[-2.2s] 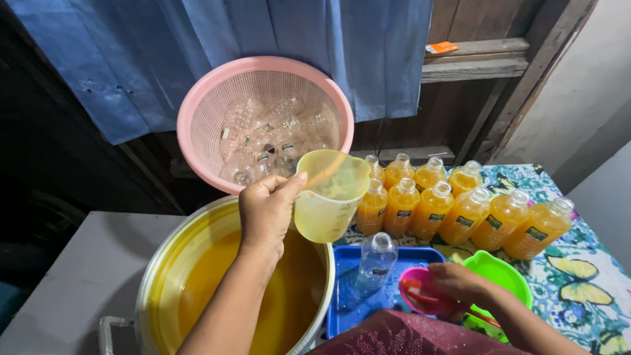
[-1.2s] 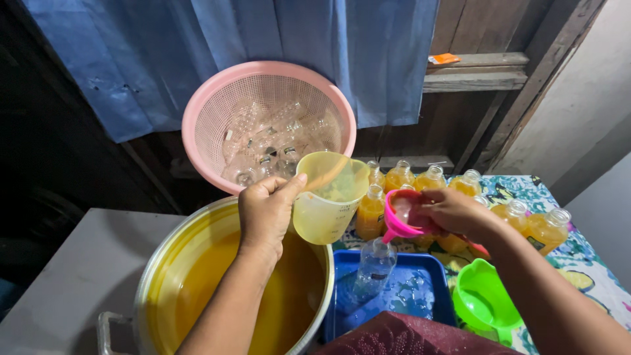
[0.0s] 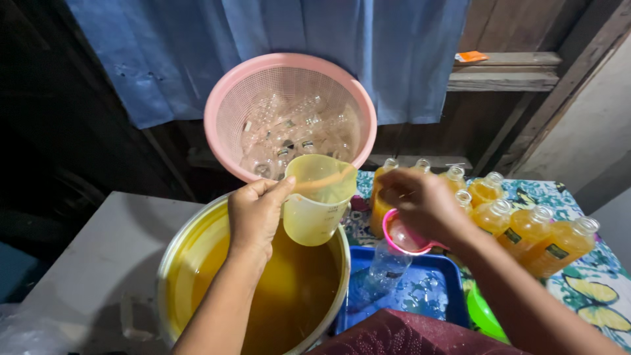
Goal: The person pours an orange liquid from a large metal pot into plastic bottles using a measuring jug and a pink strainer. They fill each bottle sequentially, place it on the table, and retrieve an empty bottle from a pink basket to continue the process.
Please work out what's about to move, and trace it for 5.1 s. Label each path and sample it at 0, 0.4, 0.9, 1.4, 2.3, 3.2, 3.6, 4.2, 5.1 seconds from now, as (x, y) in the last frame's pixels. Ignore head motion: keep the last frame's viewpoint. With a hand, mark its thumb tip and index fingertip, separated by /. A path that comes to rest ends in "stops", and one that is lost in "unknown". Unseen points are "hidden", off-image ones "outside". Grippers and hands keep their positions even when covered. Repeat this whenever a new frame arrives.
translucent yellow measuring jug: (317, 199) (272, 226) (242, 252) (246, 258) (286, 254) (342, 219) (352, 220) (357, 223) (359, 223)
left hand: (291, 181)/(291, 195) (253, 210)/(253, 222) (257, 252)/(249, 259) (267, 269)/(265, 272) (264, 237)/(260, 251) (329, 191)/(325, 202) (347, 191)/(334, 200) (359, 196)/(342, 199) (362, 196)/(346, 200)
right hand: (383, 197)/(380, 183) (329, 274)/(324, 260) (332, 275)/(325, 265) (334, 275)/(327, 266) (371, 232)/(366, 218) (463, 252)/(453, 255) (463, 251)/(451, 252) stops

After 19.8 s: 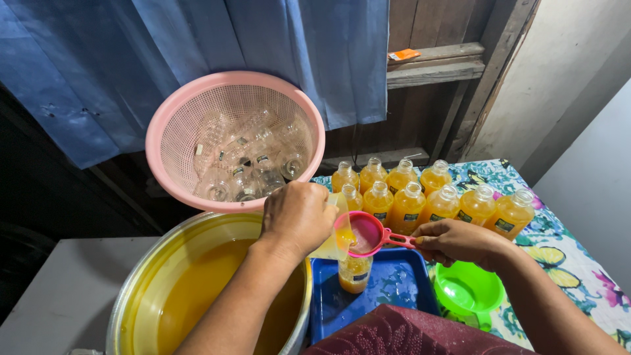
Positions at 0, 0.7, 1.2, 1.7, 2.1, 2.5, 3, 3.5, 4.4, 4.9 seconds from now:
translucent yellow measuring jug: (326, 233) (327, 232) (327, 232) (327, 232) (327, 232) (326, 232) (324, 228) (304, 209) (277, 230) (228, 271)
left hand: (332, 206)/(323, 209) (332, 207)/(326, 208) (333, 208)/(327, 209) (338, 209)/(328, 209) (338, 210)/(329, 210) (339, 211)/(330, 212) (347, 210)/(336, 211) (352, 229)/(348, 219) (266, 204)/(255, 208) (230, 258)/(224, 260)

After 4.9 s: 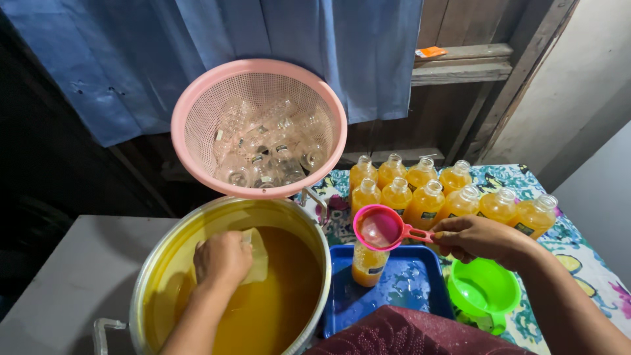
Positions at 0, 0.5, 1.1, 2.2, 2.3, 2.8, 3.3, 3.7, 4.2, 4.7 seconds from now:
translucent yellow measuring jug: (246, 256) (235, 277) (276, 272) (333, 215) (335, 214) (340, 211) (343, 213) stops
left hand: (249, 244)/(242, 246) (259, 274)/(258, 278) (265, 249)/(261, 259) (333, 187)/(320, 190) (335, 189)/(323, 191) (341, 182)/(335, 180) (343, 185)/(340, 186) (344, 187)/(340, 188) stops

